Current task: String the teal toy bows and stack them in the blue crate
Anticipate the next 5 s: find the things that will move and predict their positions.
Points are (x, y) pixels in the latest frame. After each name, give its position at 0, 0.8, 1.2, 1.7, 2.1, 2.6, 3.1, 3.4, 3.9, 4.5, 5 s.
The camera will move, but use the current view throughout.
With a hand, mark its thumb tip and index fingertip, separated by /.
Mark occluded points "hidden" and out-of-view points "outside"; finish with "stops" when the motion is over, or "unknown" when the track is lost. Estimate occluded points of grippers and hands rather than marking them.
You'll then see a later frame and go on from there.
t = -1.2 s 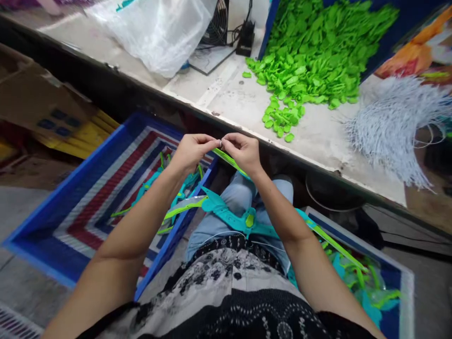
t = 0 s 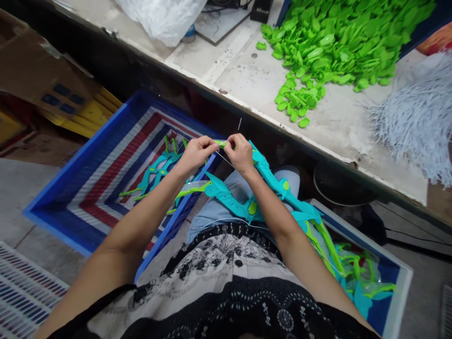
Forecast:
teal and green toy bow: (251, 209) (253, 209) (255, 240) (249, 239) (242, 237) (243, 238) (243, 241) (234, 245) (240, 238) (235, 238) (232, 241)
left hand: (220, 143)/(218, 149) (212, 229)/(207, 234) (228, 212)/(235, 211) (172, 180)/(173, 180) (172, 174)/(175, 176) (171, 172)/(175, 173) (181, 167)/(178, 160) (183, 166)/(180, 162) (185, 163)/(180, 162) (178, 147)/(175, 146) (184, 153)/(184, 155)
right hand: (227, 142)/(225, 145) (205, 190)/(196, 178) (208, 199)/(202, 184) (210, 198)/(204, 184) (210, 197)/(205, 182) (209, 196)/(205, 182) (209, 197)/(204, 184) (193, 171)/(187, 161) (210, 120)/(212, 127) (178, 166)/(179, 170) (184, 148)/(180, 148)

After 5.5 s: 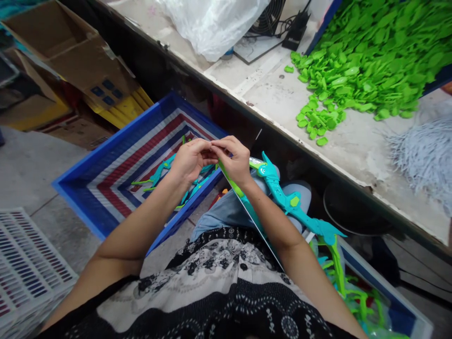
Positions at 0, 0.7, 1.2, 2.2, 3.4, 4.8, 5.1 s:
teal and green toy bow: (293, 202) (293, 202) (293, 202) (282, 200) (279, 197) (165, 163) (165, 163)
teal and green toy bow: (260, 229) (265, 233) (262, 235) (269, 237) (266, 201) (165, 167) (173, 172)
left hand: (212, 146)/(211, 147) (222, 151)/(221, 151) (223, 151)/(222, 155) (227, 218)/(234, 216) (265, 182)/(263, 182) (164, 164)/(161, 165) (170, 172)/(168, 169)
right hand: (213, 146)/(208, 144) (221, 149)/(215, 147) (224, 151)/(218, 152) (277, 204)/(283, 189) (292, 189)/(295, 178) (206, 124)/(206, 115) (205, 124)/(207, 115)

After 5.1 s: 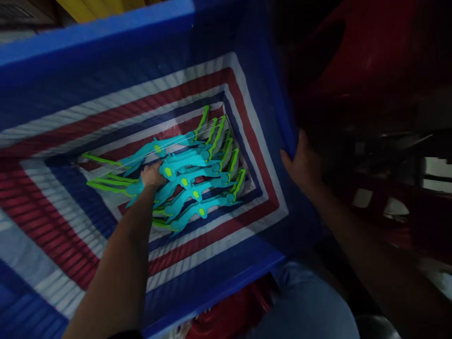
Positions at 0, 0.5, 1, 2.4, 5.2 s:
teal and green toy bow: (168, 172) (159, 167) (178, 163) hidden hidden
left hand: (164, 174)/(162, 163) (156, 166)/(151, 160) (163, 151)/(153, 146) unknown
right hand: (282, 150)/(299, 129) (281, 150)/(300, 127) (281, 150)/(301, 127) outside outside

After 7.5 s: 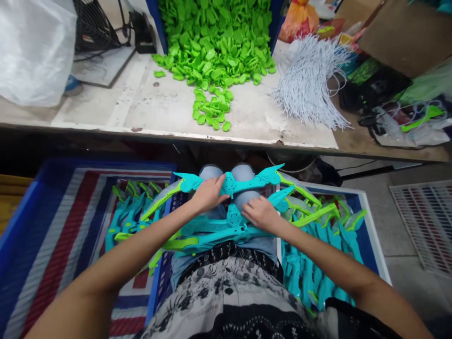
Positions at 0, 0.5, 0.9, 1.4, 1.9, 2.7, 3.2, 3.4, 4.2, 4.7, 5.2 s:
teal and green toy bow: (229, 185) (234, 176) (233, 174) (234, 175) (234, 176) (230, 175) (232, 176) (231, 174) (228, 176) stops
small green plastic cap: (227, 126) (226, 128) (225, 127) (242, 130) (235, 173) (231, 176) (231, 173) (231, 173) (228, 174) stops
white bowstring: hidden hidden hidden hidden hidden hidden hidden (298, 118) (310, 162) stops
left hand: (227, 195)/(225, 175) (237, 187)/(231, 162) (239, 183)/(230, 163) (236, 179)/(233, 165) (236, 162)/(234, 172) (237, 170)/(234, 169) (237, 169)/(232, 165) (234, 164)/(230, 159) (302, 191)/(304, 191) (308, 194)/(311, 196) (288, 190)/(284, 190)
right hand: (244, 210)/(247, 208) (220, 130)/(225, 122) (229, 128)/(227, 128) (241, 124)/(240, 119) (236, 176)/(232, 171) (231, 175)/(232, 165) (291, 110)/(296, 112) (299, 127)/(298, 129) (316, 189)/(314, 189) (315, 190)/(312, 192) (308, 195)/(312, 181)

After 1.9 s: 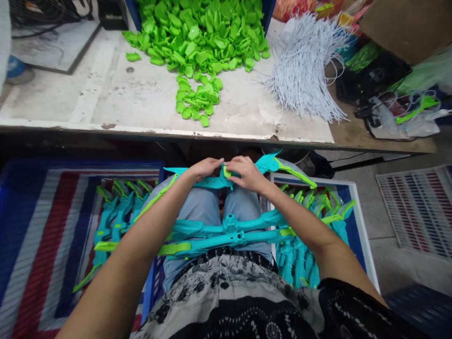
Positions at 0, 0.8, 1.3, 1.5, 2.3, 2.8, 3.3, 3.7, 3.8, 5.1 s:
teal and green toy bow: (226, 175) (222, 174) (224, 175) (222, 173) (220, 175) (220, 174) (217, 174) (219, 173) (219, 171) (228, 182)
small green plastic cap: (227, 172) (223, 175) (223, 171) (223, 171) (220, 173) (219, 172) (217, 172) (219, 170) (219, 169) hidden
white bowstring: hidden hidden hidden (294, 110) (305, 157) (304, 159) (304, 158) (264, 167) (252, 169) (205, 182)
left hand: (228, 160)/(226, 170) (229, 168)/(227, 167) (229, 168)/(224, 163) (226, 162)/(221, 156) (297, 187)/(298, 187) (302, 190)/(306, 191) (283, 188)/(278, 188) unknown
right hand: (228, 175)/(224, 170) (223, 174)/(223, 162) (287, 101)/(292, 102) (295, 120)/(293, 122) (311, 185)/(309, 185) (310, 186)/(307, 188) (302, 191)/(307, 176) (307, 191)/(307, 173) (304, 185)/(303, 169) (223, 185)/(211, 176)

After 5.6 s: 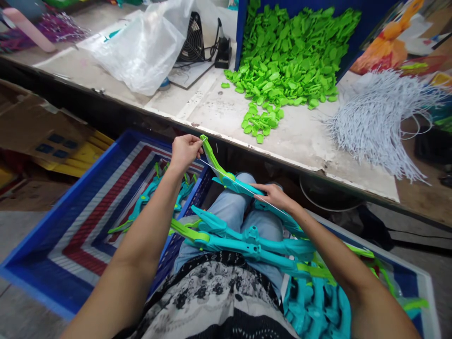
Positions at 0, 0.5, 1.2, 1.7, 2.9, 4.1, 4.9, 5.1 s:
teal and green toy bow: (260, 196) (260, 200) (255, 198) (253, 200) (250, 201) (264, 203) (265, 201) (266, 199)
white bowstring: (244, 186) (243, 189) (241, 193) hidden (268, 190) (288, 200) (256, 173) (259, 174)
left hand: (203, 142)/(203, 145) (205, 142)/(203, 140) (203, 150)/(198, 150) (205, 132)/(209, 138) (193, 137)/(196, 135) (197, 138)/(202, 139) (257, 202)/(260, 188) (257, 201)/(263, 187)
right hand: (256, 196)/(249, 185) (254, 198)/(248, 187) (201, 148)/(204, 150) (211, 117)/(213, 124) (195, 133)/(193, 135) (220, 134)/(220, 137) (285, 146)/(284, 141) (280, 149)/(280, 145)

